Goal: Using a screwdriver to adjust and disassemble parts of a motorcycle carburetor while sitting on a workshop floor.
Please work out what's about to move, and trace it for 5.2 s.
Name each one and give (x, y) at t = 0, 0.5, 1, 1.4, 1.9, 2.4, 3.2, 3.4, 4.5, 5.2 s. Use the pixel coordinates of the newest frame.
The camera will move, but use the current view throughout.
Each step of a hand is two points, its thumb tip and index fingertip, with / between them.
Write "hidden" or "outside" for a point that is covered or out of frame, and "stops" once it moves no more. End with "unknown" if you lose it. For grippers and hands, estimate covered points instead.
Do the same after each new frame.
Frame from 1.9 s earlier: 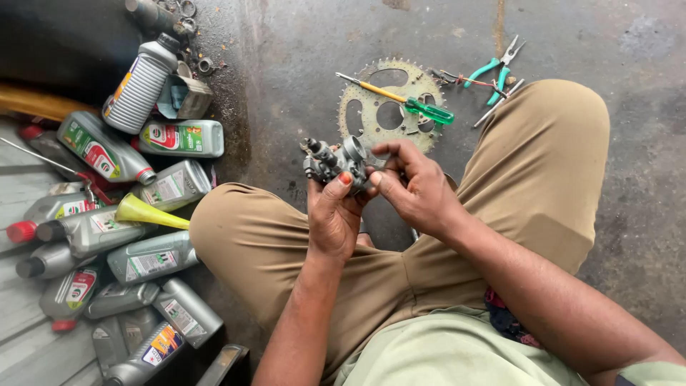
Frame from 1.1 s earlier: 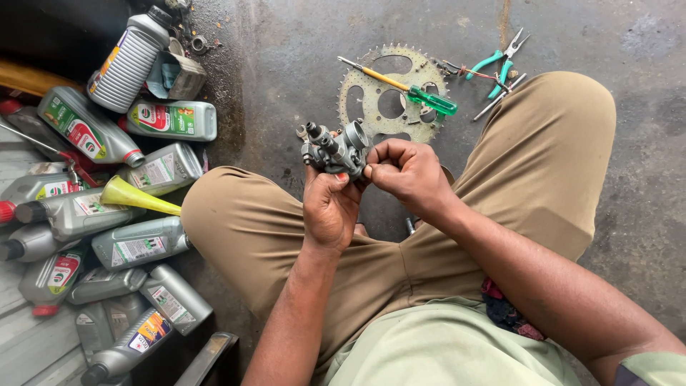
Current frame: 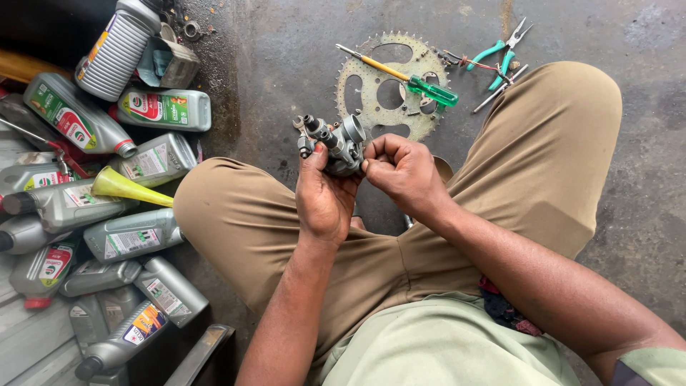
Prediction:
grey metal carburetor: (334, 144) (332, 144) (332, 143) (330, 143) (311, 145) (325, 143) (321, 143) (312, 144) (295, 144) (280, 145)
screwdriver with green handle and yellow shaft: (401, 76) (401, 76) (401, 76) (401, 76) (401, 76) (401, 76) (408, 48) (420, 107) (384, 196) (375, 182)
left hand: (315, 149)/(329, 133) (320, 151)/(323, 133) (314, 146)/(324, 130) (308, 145)/(330, 134) (290, 149)/(327, 130) (302, 146)/(335, 128) (294, 145)/(319, 130) (285, 146)/(315, 130) (275, 149)/(300, 133) (259, 152)/(277, 141)
right hand: (366, 165)/(365, 163) (405, 135)/(400, 118) (364, 162)/(364, 155) (362, 162)/(363, 162) (357, 191)/(357, 178) (426, 84)/(426, 75) (443, 74)/(439, 81) (464, 144)/(437, 141) (432, 230)/(430, 202) (379, 188)/(380, 183)

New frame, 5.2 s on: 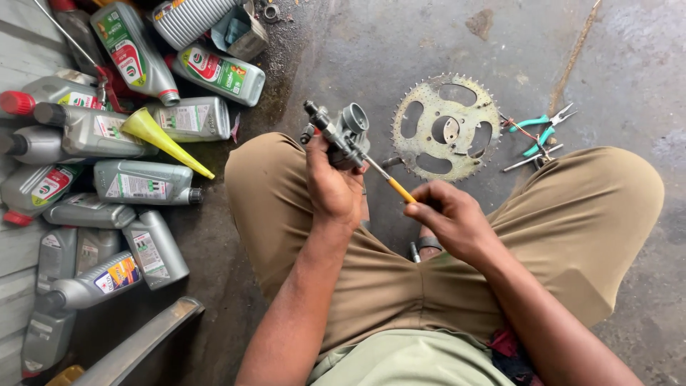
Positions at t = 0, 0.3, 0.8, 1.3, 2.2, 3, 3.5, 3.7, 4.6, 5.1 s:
grey metal carburetor: (341, 134) (353, 134) (371, 136) (387, 141) (399, 150) (391, 151) (401, 151) stops
screwdriver with green handle and yellow shaft: (411, 199) (407, 195) (415, 198) (422, 202) (459, 206) (480, 259) (494, 228) (489, 227) (481, 230) (488, 225)
left hand: (318, 133)/(339, 130) (334, 132)/(345, 132) (354, 132)/(365, 132) (373, 137)/(381, 139) (387, 144)/(391, 147) (383, 143)/(382, 145) (392, 143)/(393, 148) (396, 141)/(394, 150) stops
right hand: (411, 206)/(411, 203) (405, 200)/(405, 197) (400, 198)/(404, 194) (412, 190)/(402, 187) (425, 185)/(419, 164) (471, 227)/(452, 204) (447, 213)/(439, 178) (443, 213)/(438, 178) (441, 216)/(439, 180) (450, 210)/(442, 176)

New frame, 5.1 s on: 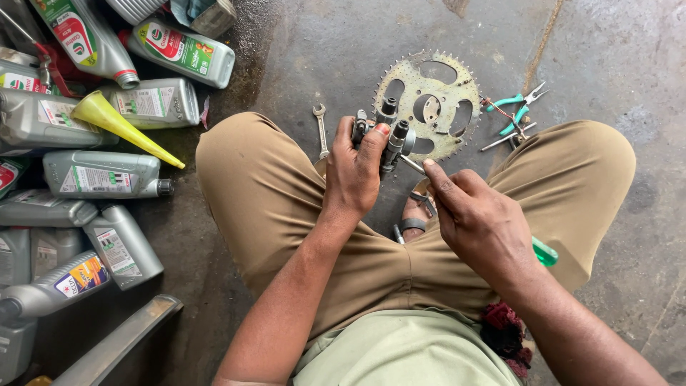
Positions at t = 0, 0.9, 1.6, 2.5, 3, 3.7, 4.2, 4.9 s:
grey metal carburetor: (387, 135) (362, 128) (350, 124) (360, 126) (362, 126) (364, 127) (367, 126) (370, 128)
screwdriver with green handle and yellow shaft: (477, 208) (462, 191) (401, 221) (398, 226) (398, 223) (443, 189) (462, 185) (464, 189)
left hand: (381, 125)/(375, 138) (337, 118)/(372, 120) (324, 114)/(359, 117) (336, 117)/(359, 126) (337, 116)/(361, 129) (342, 118)/(360, 126) (347, 116)/(363, 125) (353, 118)/(363, 126)
right hand: (435, 195)/(426, 161) (453, 164)/(430, 154) (389, 195)/(371, 184) (391, 187)/(376, 192) (387, 191)/(383, 198) (407, 174)/(401, 146) (414, 175)/(404, 148) (415, 178)/(403, 150)

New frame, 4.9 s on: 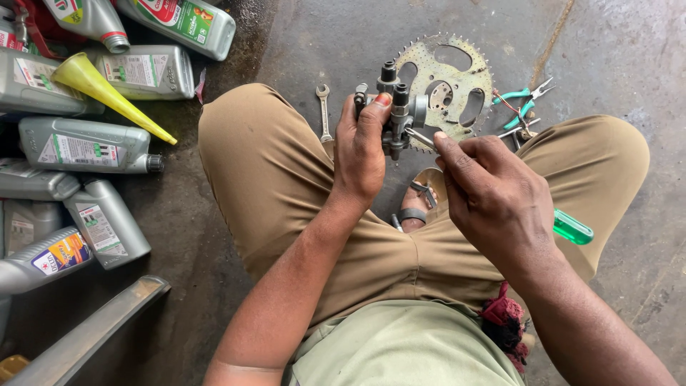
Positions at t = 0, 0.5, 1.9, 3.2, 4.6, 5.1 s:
grey metal carburetor: (396, 110) (398, 111) (404, 125) (406, 128) (391, 108) (378, 103)
screwdriver with green handle and yellow shaft: (497, 183) (503, 183) (566, 128) (546, 154) (444, 163) (461, 165)
left hand: (379, 98)/(387, 108) (381, 98)/(389, 108) (391, 109)/(395, 122) (393, 110)/(401, 126) (374, 106)/(378, 88) (348, 94)/(392, 92)
right hand: (443, 169)/(435, 136) (448, 167)/(441, 136) (482, 152)/(443, 132) (483, 158)/(444, 139) (417, 141)/(415, 139) (434, 137)/(433, 129)

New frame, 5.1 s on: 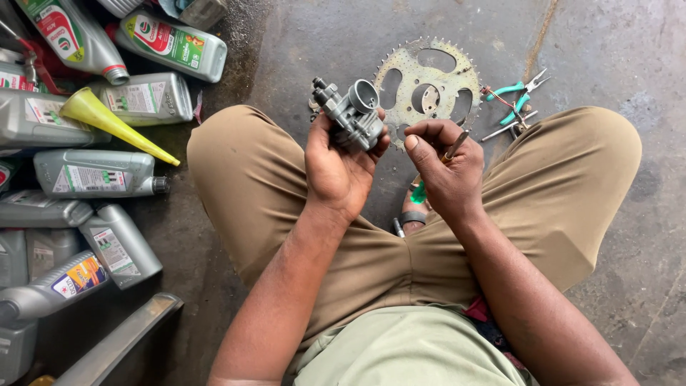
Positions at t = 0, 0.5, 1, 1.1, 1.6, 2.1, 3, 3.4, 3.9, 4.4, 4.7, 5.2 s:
grey metal carburetor: (352, 115) (359, 113) (374, 121) (381, 123) (376, 121) (377, 119) (379, 119) (377, 118) (376, 119) (371, 117) (360, 109) (313, 103)
screwdriver with green handle and yellow shaft: (439, 166) (440, 163) (440, 160) (442, 159) (437, 164) (441, 167) (438, 168) (438, 167) (440, 168) (433, 170) (450, 167) (410, 185)
left hand: (322, 110)/(363, 103) (332, 112)/(366, 99) (369, 120)/(364, 110) (376, 123)/(366, 110) (370, 122)/(363, 105) (369, 120)/(363, 103) (371, 121)/(365, 102) (369, 120)/(361, 103) (367, 121)/(362, 104) (362, 115)/(361, 106) (380, 132)/(374, 106) (309, 116)/(334, 99)
right hand: (409, 141)/(409, 133) (397, 142)/(400, 142) (404, 143)/(417, 124) (405, 142)/(420, 119) (402, 143)/(404, 132) (407, 145)/(408, 131) (413, 145)/(408, 136) (414, 147)/(408, 139) (410, 149)/(407, 136) (403, 148)/(408, 143) (447, 123)/(438, 117) (418, 226)/(411, 170)

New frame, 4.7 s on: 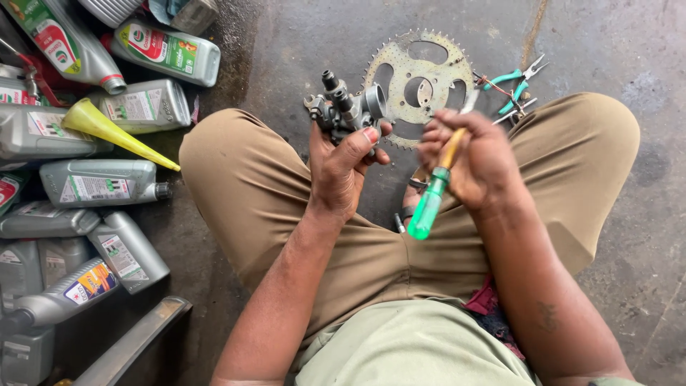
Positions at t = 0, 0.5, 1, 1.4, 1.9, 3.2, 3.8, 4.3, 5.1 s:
grey metal carburetor: (349, 109) (303, 106) (302, 108) (283, 109) (288, 108) (289, 108) (287, 103) (307, 110) (332, 114)
screwdriver with green handle and yellow shaft: (445, 163) (404, 183) (410, 164) (391, 191) (387, 187) (388, 184) (386, 186) (395, 195) (404, 207)
left hand: (370, 132)/(364, 106) (299, 120)/(324, 101) (292, 113)/(320, 103) (274, 113)/(301, 105) (280, 112)/(305, 103) (282, 113)/(302, 102) (291, 118)/(311, 99) (316, 142)/(320, 91) (339, 148)/(345, 99)
right hand: (440, 118)/(430, 113) (412, 224)/(404, 168) (424, 198)/(413, 165) (416, 221)/(415, 191) (414, 217)/(413, 187) (415, 216)/(414, 188) (415, 215)/(411, 194) (409, 224)/(408, 202) (411, 219)/(404, 209)

